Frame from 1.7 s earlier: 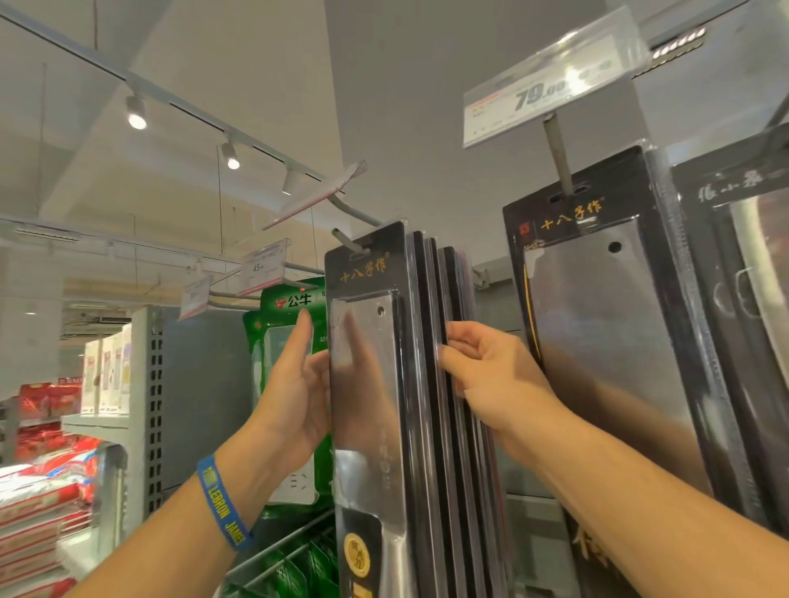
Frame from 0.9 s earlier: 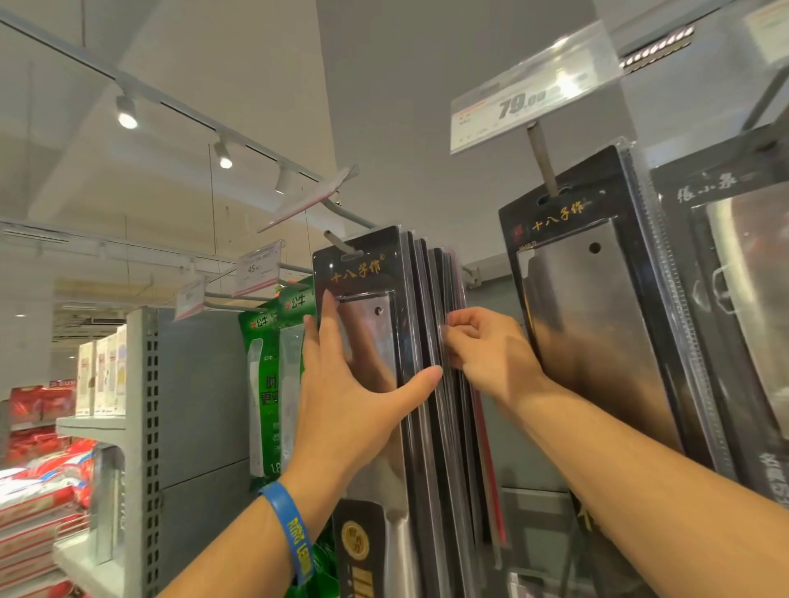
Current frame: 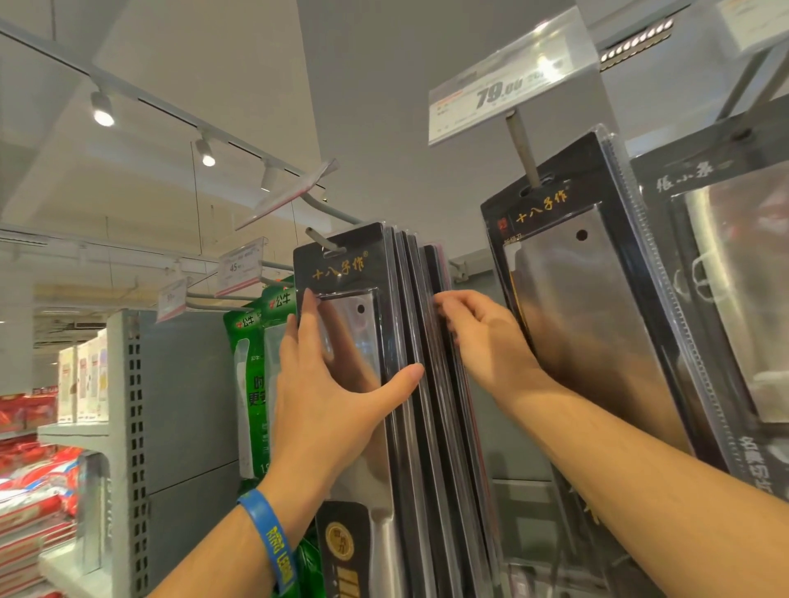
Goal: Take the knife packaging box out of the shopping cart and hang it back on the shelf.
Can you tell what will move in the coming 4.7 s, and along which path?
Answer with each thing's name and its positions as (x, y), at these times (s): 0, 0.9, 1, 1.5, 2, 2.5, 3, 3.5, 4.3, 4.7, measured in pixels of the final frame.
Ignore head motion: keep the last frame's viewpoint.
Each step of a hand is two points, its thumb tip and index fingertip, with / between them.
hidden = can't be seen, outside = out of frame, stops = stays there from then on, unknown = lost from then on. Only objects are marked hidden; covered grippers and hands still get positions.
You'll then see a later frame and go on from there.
black cleaver packs with gold seal: (367, 425) (365, 426) (367, 426) (360, 428) (368, 428) (372, 434) (407, 394) stops
black cleaver pack with gold characters: (592, 358) (592, 358) (592, 358) (592, 358) (592, 358) (592, 358) (592, 358) (584, 391) (591, 393) (582, 398)
left hand: (425, 377)/(312, 285) (424, 378)/(307, 283) (424, 377)/(309, 284) (422, 376)/(303, 282) (426, 372)/(307, 282) (425, 376)/(311, 293) (503, 325)/(473, 282) (535, 296)/(540, 323) (501, 298)/(522, 314) (450, 258)/(540, 301)
right hand: (445, 302)/(433, 298) (440, 306)/(434, 299) (451, 298)/(443, 294) (443, 297)/(449, 288) (448, 304)/(440, 292) (440, 295)/(447, 278) (586, 262)/(608, 198) (577, 320)/(645, 226) (646, 288)/(668, 213) (710, 261)/(652, 242)

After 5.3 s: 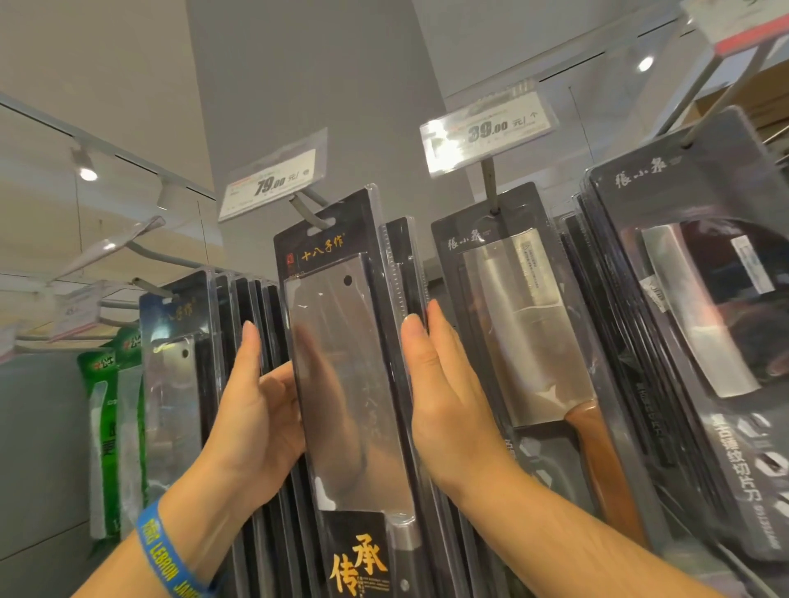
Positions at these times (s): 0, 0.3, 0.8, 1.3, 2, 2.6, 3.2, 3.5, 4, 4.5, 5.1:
black cleaver pack with gold characters: (353, 419) (351, 411) (357, 418) (350, 412) (329, 405) (344, 409) (329, 414) (334, 412) (361, 407) (349, 416) (332, 417)
black cleaver pack with gold characters: (419, 395) (419, 395) (427, 391) (418, 394) (392, 399) (403, 406) (394, 411) (412, 409) (412, 409) (412, 409) hidden
left hand: (260, 324)/(349, 366) (280, 320)/(361, 369) (377, 334)/(262, 257) (418, 297)/(306, 216) (378, 288)/(344, 222) (393, 290)/(336, 222) (399, 309)/(311, 225) (391, 314)/(298, 239) (428, 316)/(303, 222) (412, 317)/(310, 229) (415, 314)/(291, 232)
right hand: (412, 325)/(429, 289) (406, 320)/(428, 284) (385, 297)/(389, 292) (394, 302)/(407, 262) (384, 281)/(399, 287) (378, 292)/(387, 286) (384, 278)/(363, 271) (432, 256)/(415, 265) (396, 296)/(389, 286) (387, 271)/(372, 262) (411, 265)/(390, 279)

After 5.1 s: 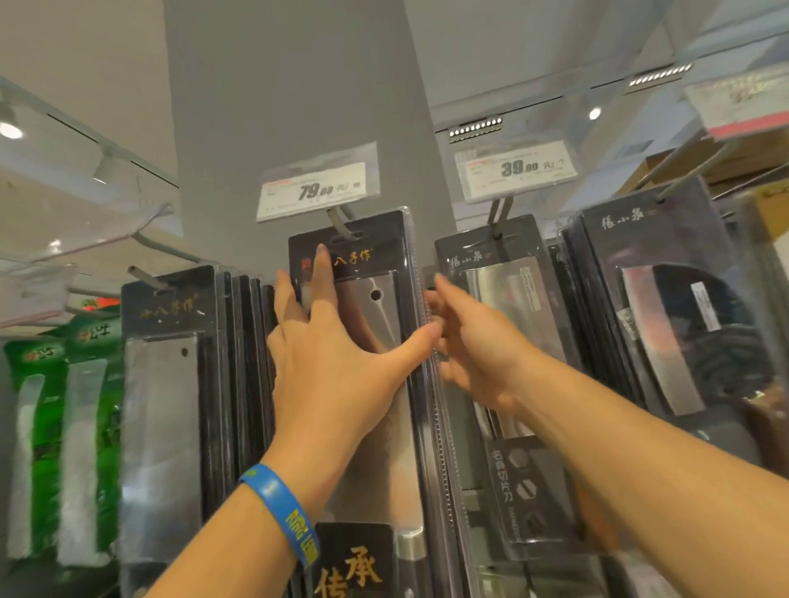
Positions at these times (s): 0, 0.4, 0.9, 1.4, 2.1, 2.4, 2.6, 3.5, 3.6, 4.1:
black cleaver pack with gold characters: (360, 425) (365, 410) hidden hidden hidden hidden hidden hidden hidden hidden
yellow and white knife pack: (777, 296) (777, 296) (777, 296) (777, 296) outside outside outside outside outside outside
left hand: (448, 330)/(321, 238) (478, 332)/(474, 349) (781, 405)/(778, 392) outside/(766, 286) outside outside/(773, 276) outside outside/(757, 279) outside/(752, 283) (782, 262)/outside
right hand: (426, 280)/(400, 291) (579, 320)/(553, 333) outside outside outside outside outside outside outside outside

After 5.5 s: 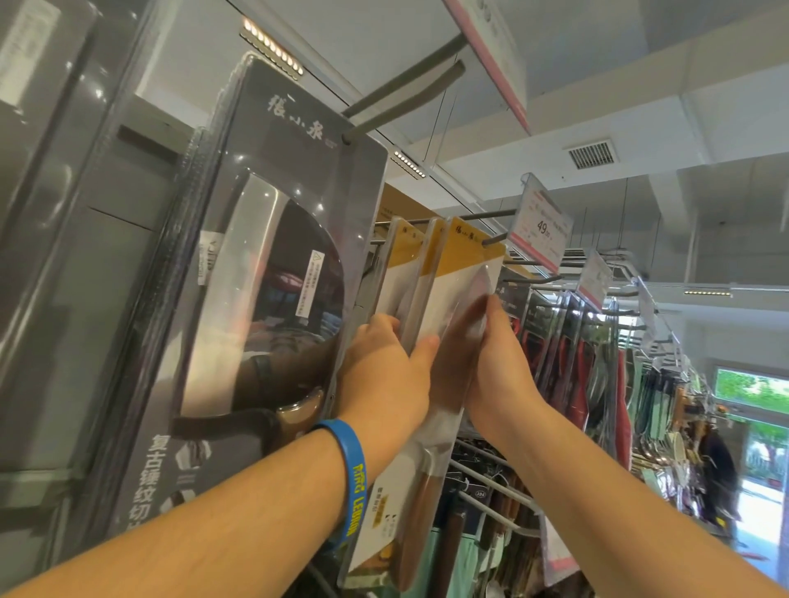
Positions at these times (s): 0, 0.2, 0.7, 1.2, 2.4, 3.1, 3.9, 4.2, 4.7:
yellow and white knife pack: (372, 376) (372, 376) (377, 364) (392, 366) (397, 390) (391, 383) (394, 389) (380, 383) (390, 390)
left hand: (432, 325)/(397, 312) (440, 312)/(392, 293) (394, 269)/(362, 294) (432, 262)/(383, 288) (439, 346)/(371, 302) (430, 378)/(392, 305) (429, 419)/(360, 346) (401, 474)/(327, 406) (392, 512)/(332, 435)
right hand: (485, 296)/(465, 321) (508, 293)/(455, 317) (500, 290)/(429, 321) (522, 285)/(428, 314) (426, 319)/(478, 299) (406, 316)/(478, 284) (411, 393)/(490, 336) (393, 432)/(473, 367) (381, 469)/(459, 400)

